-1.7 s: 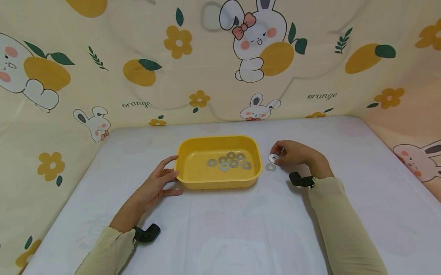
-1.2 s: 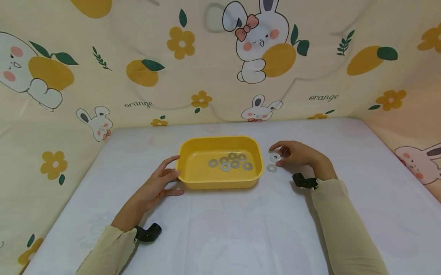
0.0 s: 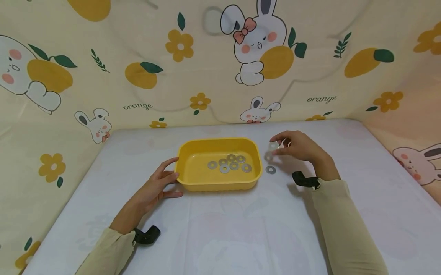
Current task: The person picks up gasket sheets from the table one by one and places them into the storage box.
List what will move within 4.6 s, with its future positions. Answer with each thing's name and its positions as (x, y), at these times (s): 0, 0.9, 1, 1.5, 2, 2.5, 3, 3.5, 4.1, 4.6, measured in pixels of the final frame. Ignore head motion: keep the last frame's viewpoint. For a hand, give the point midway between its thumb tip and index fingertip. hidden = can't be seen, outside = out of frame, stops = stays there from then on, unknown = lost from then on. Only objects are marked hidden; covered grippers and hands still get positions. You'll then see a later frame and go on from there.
silver metal washer: (274, 146) (274, 140) (274, 140) (268, 140) (261, 144) (254, 146) (237, 144) (227, 144) (223, 144) (218, 136)
right hand: (276, 148) (275, 143) (276, 141) (269, 143) (263, 147) (256, 147) (239, 146) (230, 144) (224, 146) (220, 138)

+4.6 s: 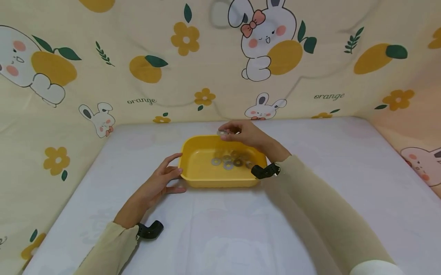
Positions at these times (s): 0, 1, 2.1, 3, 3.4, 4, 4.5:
silver metal washer: (223, 133) (209, 144) (208, 156) stops
right hand: (225, 135) (212, 148) (224, 140) (271, 165) (271, 170) (281, 169) (280, 169)

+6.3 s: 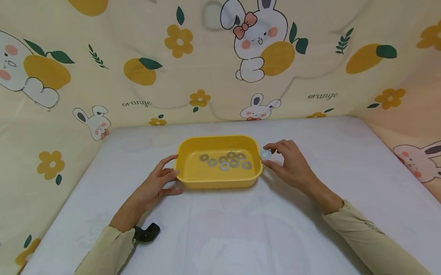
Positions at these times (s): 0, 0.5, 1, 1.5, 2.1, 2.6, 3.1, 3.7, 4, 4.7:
silver metal washer: (265, 154) (252, 154) (235, 153) (224, 150) (212, 144) (202, 137) (197, 154) (200, 165) stops
right hand: (268, 156) (254, 157) (238, 156) (226, 153) (214, 146) (204, 139) (200, 145) (212, 147) (227, 149) (261, 157)

